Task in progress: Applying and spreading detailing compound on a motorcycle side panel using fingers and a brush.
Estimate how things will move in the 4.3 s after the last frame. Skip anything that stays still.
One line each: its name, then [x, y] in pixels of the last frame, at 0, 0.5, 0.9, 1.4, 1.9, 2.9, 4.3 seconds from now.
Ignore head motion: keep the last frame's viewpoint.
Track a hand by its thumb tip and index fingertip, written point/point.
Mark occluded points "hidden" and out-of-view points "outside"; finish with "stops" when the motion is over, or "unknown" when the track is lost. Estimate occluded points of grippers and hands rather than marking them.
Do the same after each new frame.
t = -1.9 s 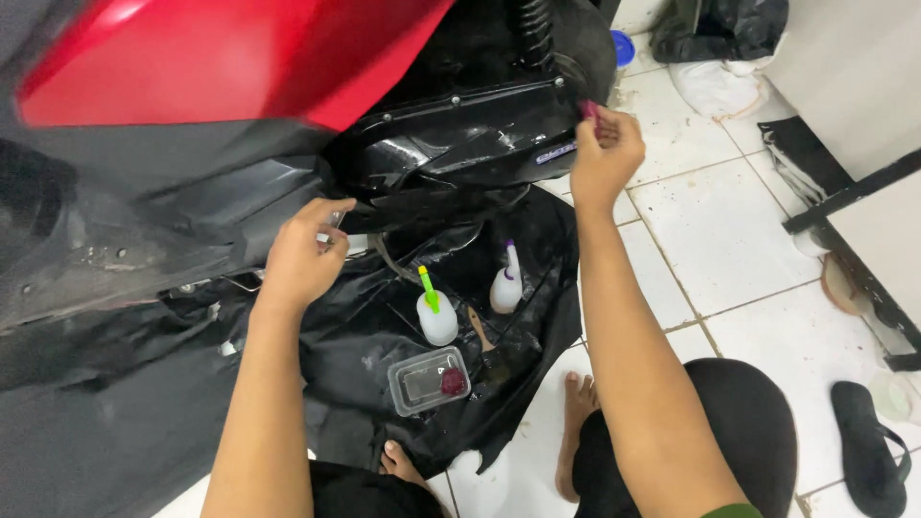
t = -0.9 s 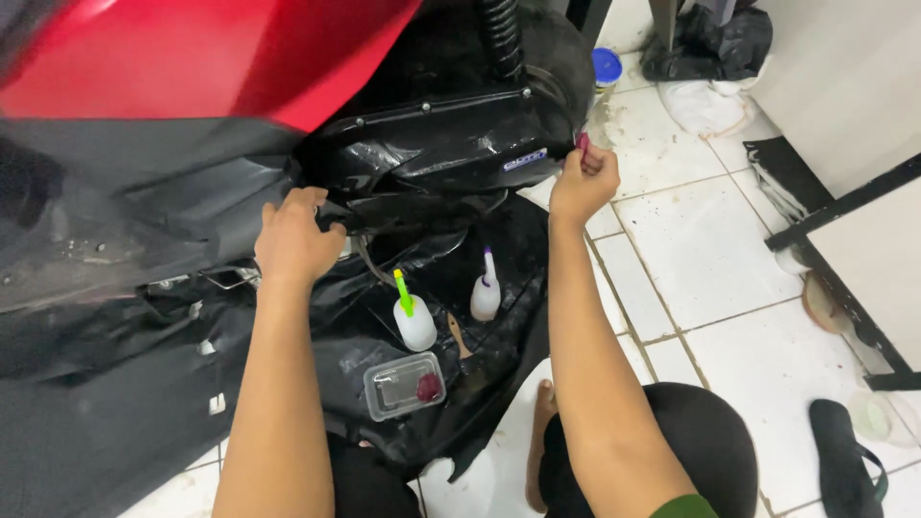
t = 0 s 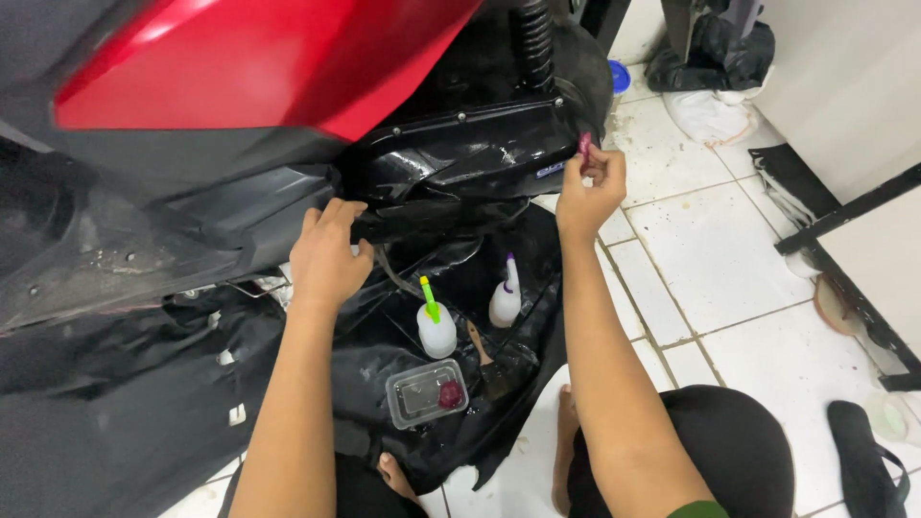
small maroon scrubbing pad: [584, 147] [600, 151] [600, 156] [610, 151] [613, 156] [586, 144] [519, 166]
left hand: [362, 245]/[364, 213] [355, 233]/[362, 212] [375, 209]/[359, 217] [373, 214]/[365, 213] [366, 233]/[370, 217] [357, 252]/[366, 225] [340, 229]/[338, 220]
right hand: [581, 154]/[590, 154] [596, 160]/[602, 157] [599, 165]/[605, 159] [605, 164]/[609, 160] [612, 163]/[617, 159] [582, 155]/[583, 156] [518, 175]/[520, 160]

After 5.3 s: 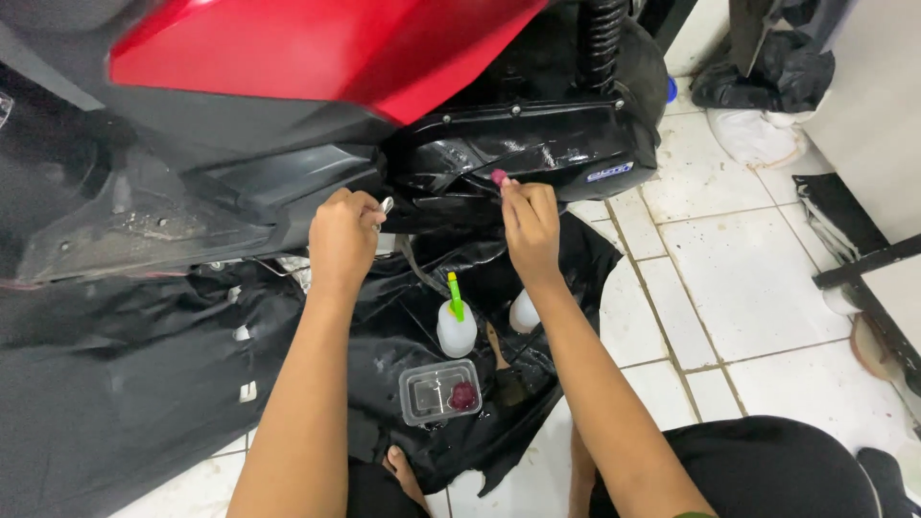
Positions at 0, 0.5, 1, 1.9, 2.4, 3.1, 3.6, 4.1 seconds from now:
small maroon scrubbing pad: [499, 177] [587, 183] [610, 187] [649, 182] [666, 176] [658, 182] [611, 195] [625, 192]
right hand: [503, 186]/[499, 185] [581, 193]/[580, 205] [604, 195]/[606, 204] [644, 194]/[646, 197] [661, 186]/[664, 187] [649, 191]/[671, 181] [608, 201]/[617, 194] [621, 198]/[625, 196]

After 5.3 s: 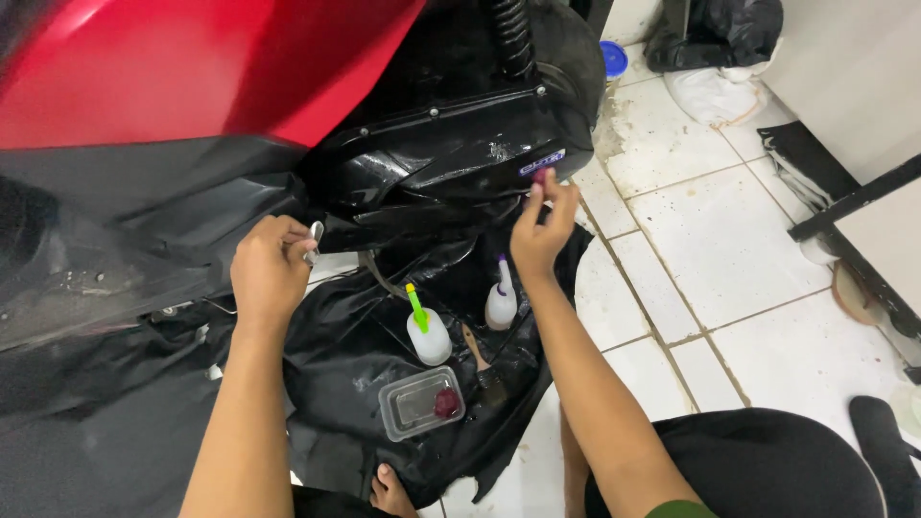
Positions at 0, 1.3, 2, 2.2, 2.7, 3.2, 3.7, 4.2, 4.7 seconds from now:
small maroon scrubbing pad: [541, 177] [474, 175] [459, 164] [432, 177] [474, 189] [524, 186] [482, 201] [503, 196] [390, 212]
right hand: [538, 184]/[542, 173] [486, 184]/[476, 169] [464, 181]/[454, 159] [448, 187]/[430, 169] [484, 200]/[478, 183] [523, 196]/[526, 192] [492, 202]/[491, 203] [505, 200]/[505, 201] [402, 219]/[395, 218]

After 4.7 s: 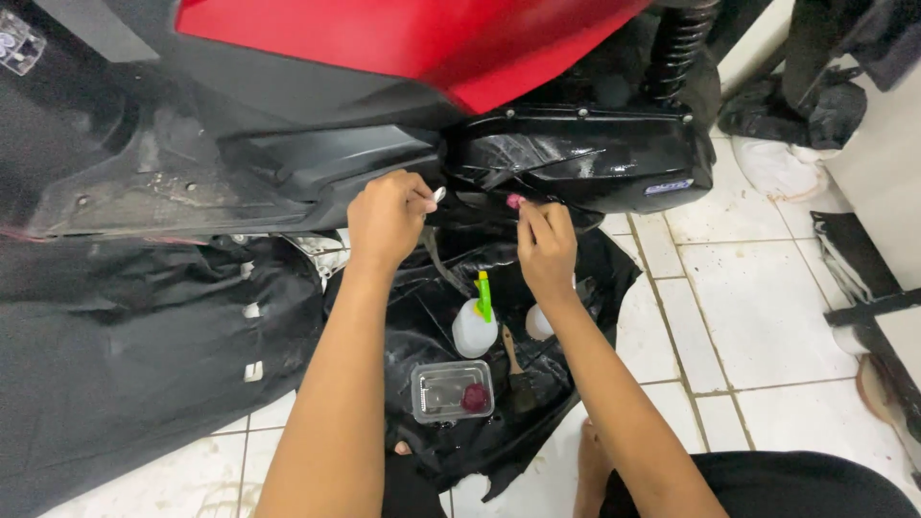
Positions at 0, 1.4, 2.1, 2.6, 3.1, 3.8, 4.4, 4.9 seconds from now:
small maroon scrubbing pad: [515, 201] hidden [517, 182] [512, 187] [511, 193] [512, 212] [517, 197] [522, 194]
right hand: [524, 211]/[520, 208] [506, 201]/[503, 184] [516, 211]/[518, 187] [512, 212]/[510, 190] [521, 222]/[515, 187] [522, 209]/[510, 192] [504, 192]/[522, 179] [509, 191]/[517, 183]

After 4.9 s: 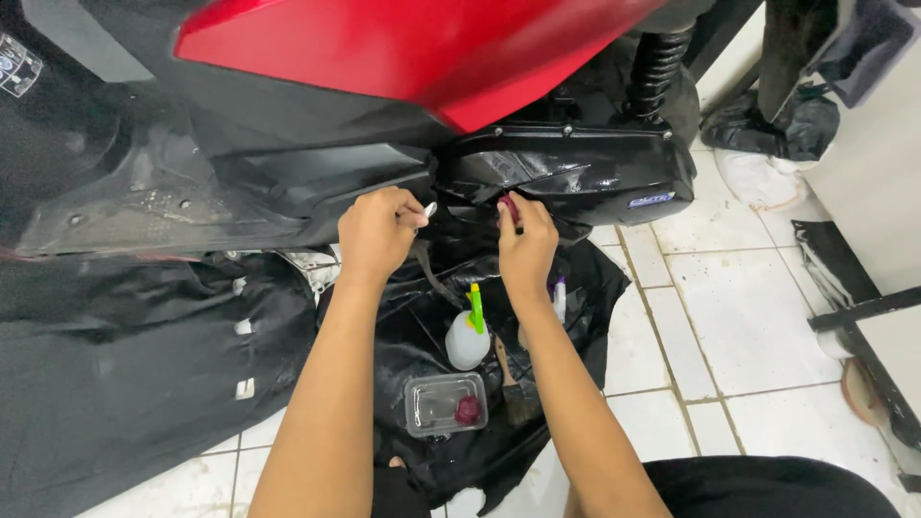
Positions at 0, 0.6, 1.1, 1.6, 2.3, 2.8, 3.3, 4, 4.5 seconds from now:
small maroon scrubbing pad: [511, 209] [486, 216] [507, 216] [509, 211] [502, 211] [506, 209] [507, 220] [506, 211] [484, 218]

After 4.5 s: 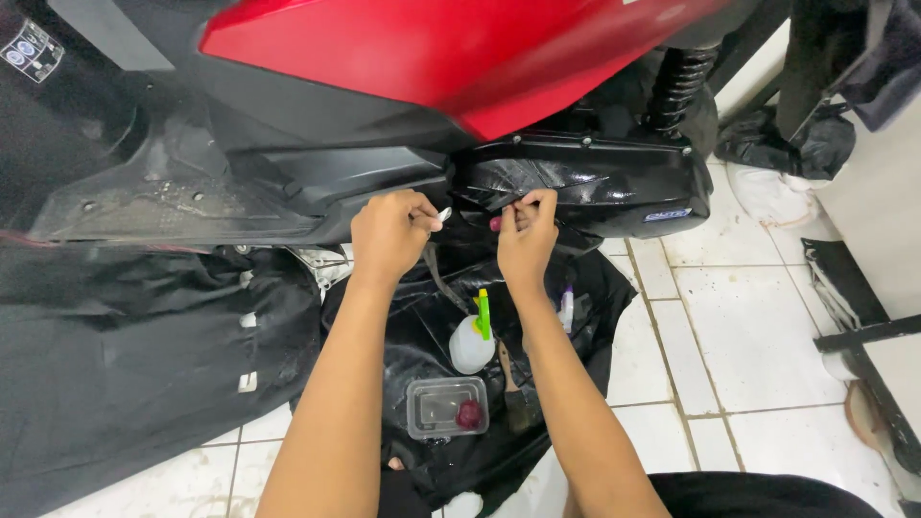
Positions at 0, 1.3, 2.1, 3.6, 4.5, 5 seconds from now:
small maroon scrubbing pad: [498, 223] [526, 212] [542, 227] [529, 208] [518, 205] [518, 205]
right hand: [511, 207]/[524, 203] [527, 213]/[531, 213] [547, 226]/[542, 220] [529, 225]/[527, 214] [520, 220]/[515, 216] [523, 221]/[518, 219]

